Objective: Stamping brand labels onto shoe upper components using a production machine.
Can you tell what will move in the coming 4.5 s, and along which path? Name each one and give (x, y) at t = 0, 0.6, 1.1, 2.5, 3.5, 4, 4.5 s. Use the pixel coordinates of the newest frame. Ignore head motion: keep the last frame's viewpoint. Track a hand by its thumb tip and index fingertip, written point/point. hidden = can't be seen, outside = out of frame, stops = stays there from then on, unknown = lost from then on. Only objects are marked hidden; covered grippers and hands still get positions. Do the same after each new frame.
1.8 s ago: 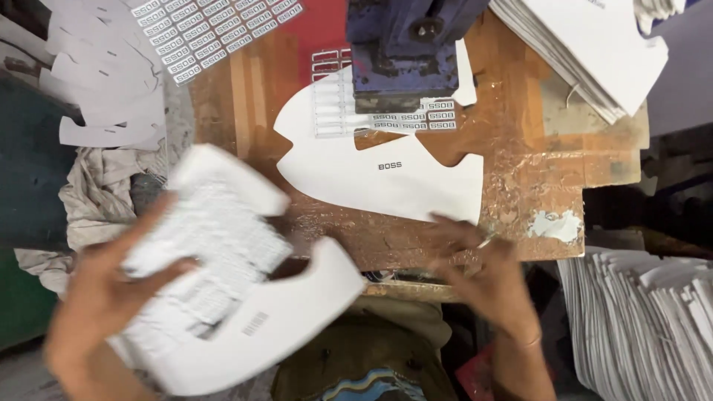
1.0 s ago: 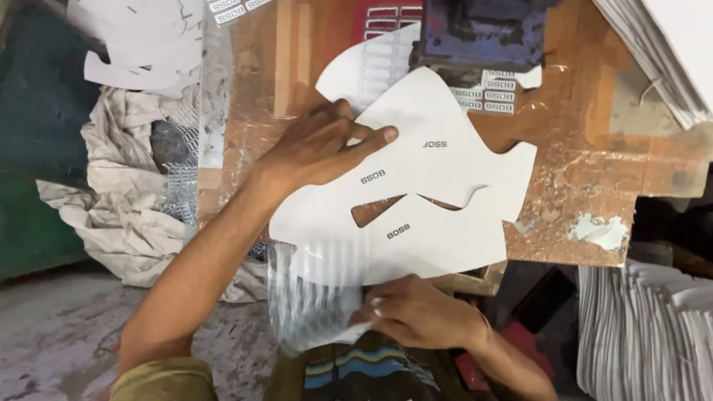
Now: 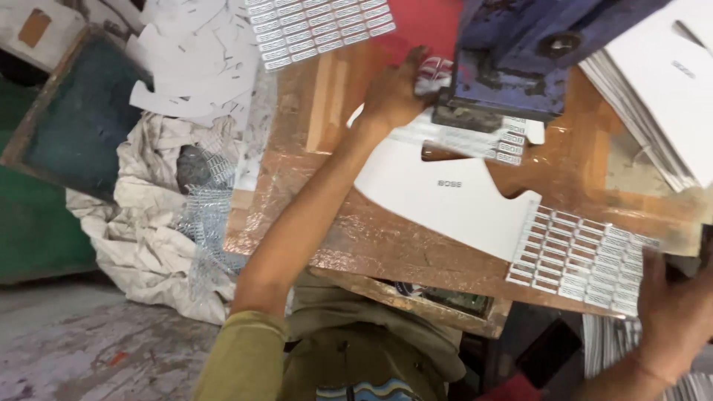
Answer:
white BOSS shoe upper: (440, 167) (301, 224) (303, 201) stops
white BOSS shoe upper: (663, 84) outside (437, 212) (446, 174) (443, 170) stops
partly used BOSS label sheet: (582, 260) (593, 263) (593, 263) (404, 181) (455, 116) stops
partly used BOSS label sheet: (462, 117) (274, 178) (279, 172) stops
left hand: (440, 93)/(425, 43) (254, 177)/(224, 134) (428, 225)/(414, 153) (431, 187)/(442, 137) (433, 182)/(428, 134) stops
right hand: (650, 253)/(703, 243) outside (485, 272)/(491, 232) (490, 222)/(484, 212) (520, 145)/(535, 124) (519, 138)/(536, 121) (519, 138)/(534, 118)

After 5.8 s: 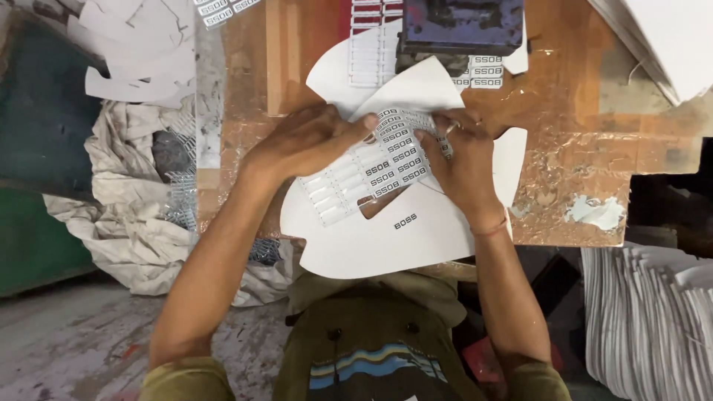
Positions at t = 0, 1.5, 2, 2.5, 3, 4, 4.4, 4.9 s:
white BOSS shoe upper: (418, 95) (314, 165) (241, 188) stops
white BOSS shoe upper: (674, 39) outside outside (407, 158) (420, 110) (408, 120) (407, 114) (410, 113)
partly used BOSS label sheet: (418, 50) (303, 100) (218, 140) stops
partly used BOSS label sheet: (373, 165) (577, 198) (577, 198) (577, 198) (577, 198) (414, 78) (414, 58) (415, 55)
left hand: (368, 128)/(356, 152) (263, 123)/(224, 67) (279, 164)/(240, 97) (389, 166)/(363, 88) (397, 97)/(372, 33) (397, 137)/(394, 107) (397, 131)/(383, 77) (402, 135)/(385, 79)
right hand: (422, 140)/(430, 132) (583, 52)/outside outside (447, 178)/(464, 130) (460, 127)/(488, 78) (479, 94)/(493, 60) (473, 77)/(491, 52) (476, 74)/(497, 49)

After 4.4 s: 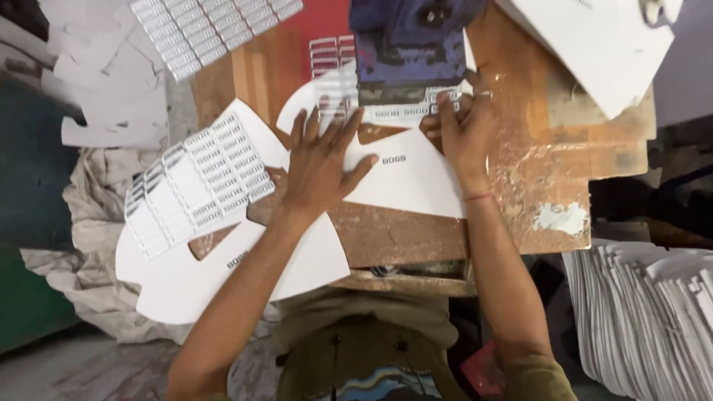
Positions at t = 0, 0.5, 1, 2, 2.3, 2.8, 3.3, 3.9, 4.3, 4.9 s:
white BOSS shoe upper: (223, 228) (223, 228) (223, 228) (230, 279) (351, 226) (352, 204) (63, 95) (104, 67) hidden hidden
white BOSS shoe upper: (379, 145) (380, 145) (382, 139) (369, 139) (369, 139) (369, 139) (369, 139) (327, 189) (227, 241) (218, 227)
white BOSS shoe upper: (602, 39) (602, 39) (602, 39) (602, 39) (602, 39) (602, 39) (602, 39) (593, 19) outside (383, 182)
partly used BOSS label sheet: (198, 184) (198, 184) (198, 184) (201, 235) (332, 197) (432, 258) (489, 167) (542, 207) stops
partly used BOSS label sheet: (384, 87) (385, 85) (385, 82) (378, 87) (378, 87) (378, 87) (378, 87) (320, 123) (193, 182) (201, 183)
left hand: (374, 157)/(357, 107) (379, 160)/(358, 109) (379, 160)/(357, 107) (179, 241)/(157, 195) (341, 181)/(336, 159) (345, 178)/(334, 169) (198, 150)/(181, 131) (286, 139)/(248, 78) (190, 204)/(124, 160) (366, 184)/(326, 120)
right hand: (441, 101)/(456, 77) (443, 98)/(461, 74) (442, 96)/(458, 74) (438, 242)/(434, 225) (381, 174)/(388, 163) (463, 230)/(470, 238) (528, 187)/(532, 183) (560, 93)/(636, 32) outside (428, 199)/(447, 151)

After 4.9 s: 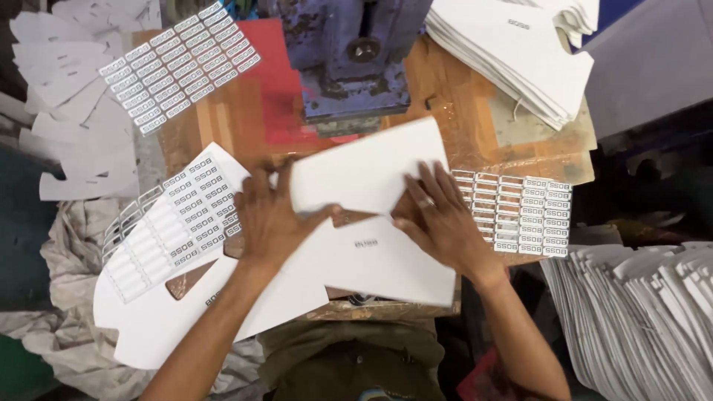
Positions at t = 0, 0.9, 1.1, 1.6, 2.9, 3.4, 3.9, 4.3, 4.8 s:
white BOSS shoe upper: (189, 273) (189, 273) (189, 273) (189, 273) (189, 273) (189, 273) (187, 281) (312, 253) (316, 242)
white BOSS shoe upper: (351, 212) (332, 182) (330, 183) (327, 183) (333, 177) (332, 178) (318, 175) stops
partly used BOSS label sheet: (509, 214) (537, 229) (528, 248) (342, 158) (335, 114) stops
partly used BOSS label sheet: (173, 226) (173, 226) (173, 226) (173, 226) (173, 226) (173, 226) (158, 235) (304, 217) (337, 340)
left hand: (338, 214)/(293, 159) (333, 189)/(311, 146) (334, 195)/(320, 154) (333, 191)/(327, 153) (341, 190)/(315, 145) (342, 192)/(315, 146) (154, 238)/(125, 212) (304, 225)/(293, 193) (318, 202)/(308, 195)
right hand: (397, 222)/(410, 175) (554, 237)/(570, 236) (514, 247)/(566, 217) (400, 154)/(406, 127) (399, 117)/(406, 96) (399, 121)/(406, 102) (450, 208)/(450, 195) (347, 210)/(343, 185) (395, 299)/(397, 288)

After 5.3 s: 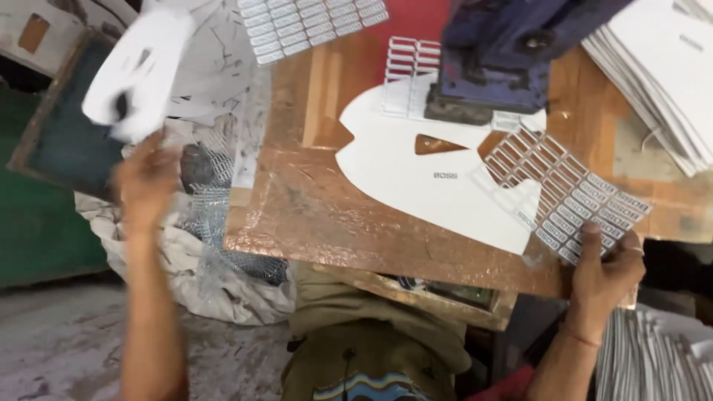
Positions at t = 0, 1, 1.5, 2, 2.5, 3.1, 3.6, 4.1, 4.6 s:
white BOSS shoe upper: (432, 154) (270, 217) (277, 206) stops
white BOSS shoe upper: (668, 61) outside (462, 200) (447, 147) (446, 150) (449, 152) (444, 151) stops
partly used BOSS label sheet: (448, 89) (254, 146) (268, 148) stops
partly used BOSS label sheet: (559, 195) (605, 248) (605, 248) (605, 248) (605, 248) (519, 163) (455, 85) (457, 83) (460, 80)
left hand: (169, 162)/(163, 132) (212, 182)/(151, 126) (371, 145)/(380, 112) (429, 136)/(415, 59) (428, 135)/(417, 87) (428, 165)/(434, 119) (433, 165)/(425, 117) stops
right hand: (591, 226)/(593, 226) (651, 102)/(691, 80) (480, 286)/(463, 248) (473, 158)/(498, 115) (530, 203)/(555, 187) (581, 208)/(587, 195) (509, 107)/(514, 104) (519, 112)/(532, 86) (518, 109)/(533, 82)

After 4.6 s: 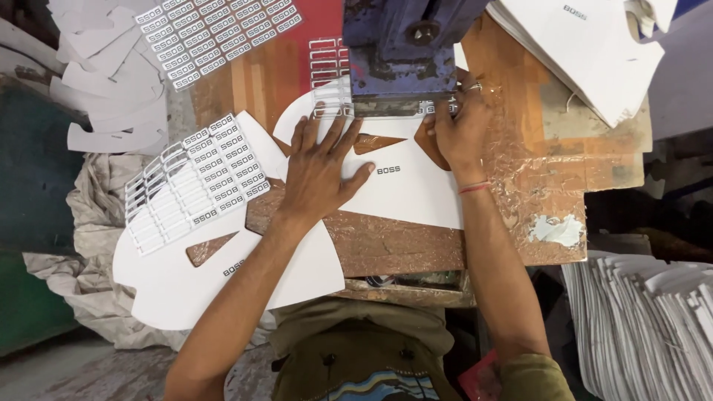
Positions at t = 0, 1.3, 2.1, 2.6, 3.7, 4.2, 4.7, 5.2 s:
white BOSS shoe upper: (217, 236) (341, 234) (74, 199) (77, 112) hidden hidden hidden hidden
white BOSS shoe upper: (375, 150) (363, 147) (363, 147) (366, 150) (225, 242) stops
white BOSS shoe upper: (585, 39) (585, 39) (585, 39) (585, 39) (395, 198) (380, 204) (377, 152) (382, 153)
partly used BOSS label sheet: (196, 185) (330, 194) (507, 169) (545, 199) (551, 215) (551, 215) (551, 215) (556, 218)
partly used BOSS label sheet: (381, 81) (376, 82) (376, 82) (370, 83) (202, 185) stops
left hand: (372, 166)/(356, 119) (340, 195)/(331, 168) (114, 218)/(93, 198) (344, 81)/(302, 41) (315, 148)/(319, 117) (374, 200)/(341, 130) (363, 137)/(340, 82) (362, 170)/(347, 122)
right hand: (442, 98)/(450, 71) (372, 179)/(380, 172) (542, 201)/(546, 209) (583, 217)/(595, 214) (449, 266)/(415, 234) (416, 212)/(440, 162) (419, 150)/(445, 102) (583, 220)/(593, 219)

